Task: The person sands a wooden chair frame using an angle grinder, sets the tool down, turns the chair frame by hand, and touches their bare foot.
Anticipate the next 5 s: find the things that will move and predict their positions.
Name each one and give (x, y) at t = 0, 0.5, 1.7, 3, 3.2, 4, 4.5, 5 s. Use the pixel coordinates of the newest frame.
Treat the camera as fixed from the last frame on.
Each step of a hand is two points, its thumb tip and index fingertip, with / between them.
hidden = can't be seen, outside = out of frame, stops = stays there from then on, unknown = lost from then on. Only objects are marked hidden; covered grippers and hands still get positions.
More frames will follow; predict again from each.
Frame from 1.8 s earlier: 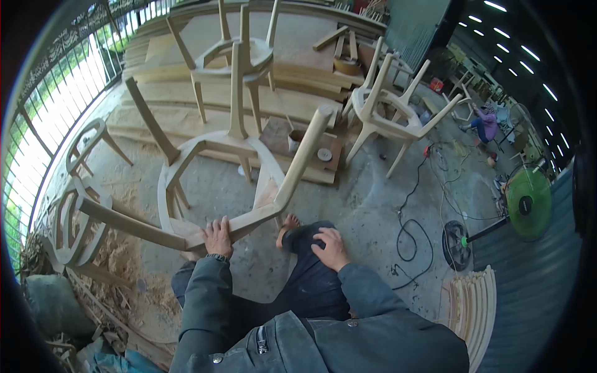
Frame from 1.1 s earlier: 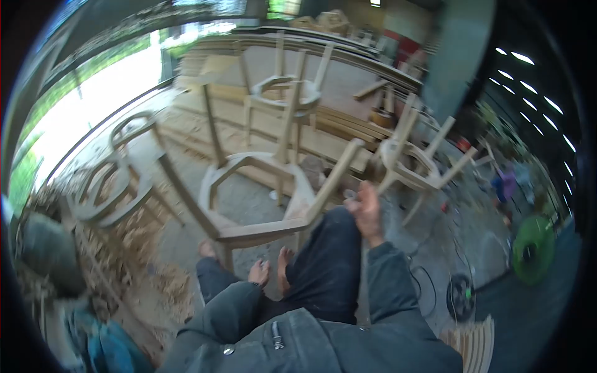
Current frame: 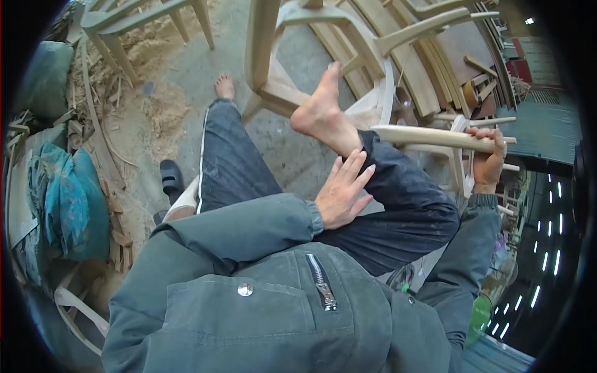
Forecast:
wooden chair frame: (345, 98) (355, 106) stops
left hand: (365, 196)/(371, 164) (318, 115)/(331, 127) (330, 129)/(334, 130) (325, 123)/(320, 114) (322, 122)/(320, 114) (318, 132)/(325, 125) stops

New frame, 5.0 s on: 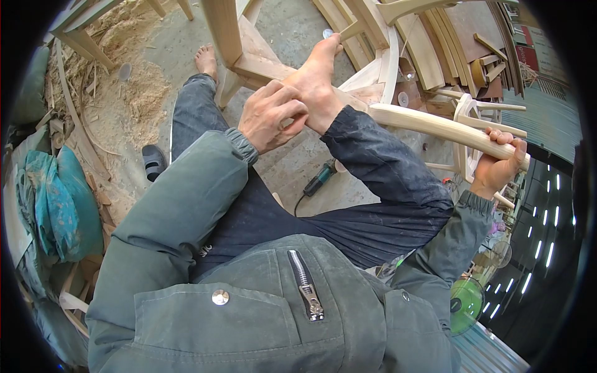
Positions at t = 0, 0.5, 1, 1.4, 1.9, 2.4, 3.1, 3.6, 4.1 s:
left hand: (303, 119)/(307, 110) (311, 110)/(313, 101) (308, 104)/(308, 97) (310, 98)/(303, 90) (306, 96)/(303, 79) (315, 138)/(324, 103) (310, 94)/(314, 79) (308, 115)/(307, 105) (308, 108)/(306, 100)

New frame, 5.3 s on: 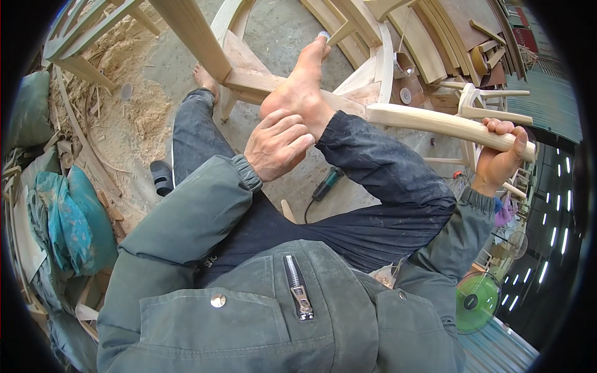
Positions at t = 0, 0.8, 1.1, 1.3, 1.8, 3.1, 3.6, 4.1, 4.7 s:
left hand: (302, 144)/(309, 139) (300, 148)/(310, 143) (295, 146)/(300, 136) (288, 120)/(272, 100) (300, 113)/(271, 90) (300, 113)/(271, 90) (301, 115)/(271, 91) (301, 115)/(271, 91) (300, 123)/(288, 100)
right hand: (523, 134)/(506, 133) (523, 135)/(505, 133) (505, 133)/(510, 131) (431, 151)/(440, 145) (316, 110)/(317, 102) (312, 136)/(309, 127) (314, 131)/(308, 120) (316, 136)/(309, 123) (325, 122)/(326, 112)

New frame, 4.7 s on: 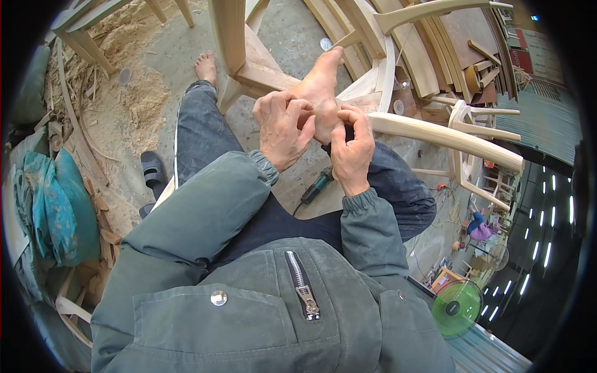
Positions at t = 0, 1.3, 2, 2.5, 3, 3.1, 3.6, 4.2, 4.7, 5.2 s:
left hand: (312, 124)/(305, 100) (314, 124)/(315, 118) (317, 122)/(311, 122) (312, 121)/(311, 117) (317, 120)/(313, 114) (316, 119)/(312, 113) (306, 111)/(297, 93) stops
right hand: (338, 125)/(340, 115) (335, 123)/(338, 110) (333, 124)/(337, 110) (334, 124)/(338, 110) (334, 124)/(337, 110) (333, 124)/(337, 111) (329, 118)/(336, 106) (324, 118)/(332, 108) (324, 116)/(332, 109) (323, 129)/(320, 120)

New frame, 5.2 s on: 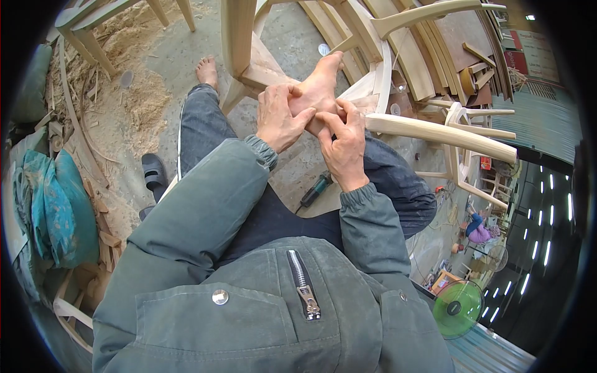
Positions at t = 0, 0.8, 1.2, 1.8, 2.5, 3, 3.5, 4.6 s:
left hand: (310, 113)/(297, 92) (315, 118)/(316, 110) (320, 114)/(320, 106) (255, 98)/(247, 104) (286, 130)/(284, 104) (288, 133)/(276, 106) (288, 136)/(278, 109) (233, 131)/(242, 132)
right hand: (325, 127)/(321, 118) (348, 146)/(346, 138) (357, 157)/(358, 149) (441, 221)/(449, 216) (444, 275)/(472, 257) (447, 267)/(472, 251) unknown

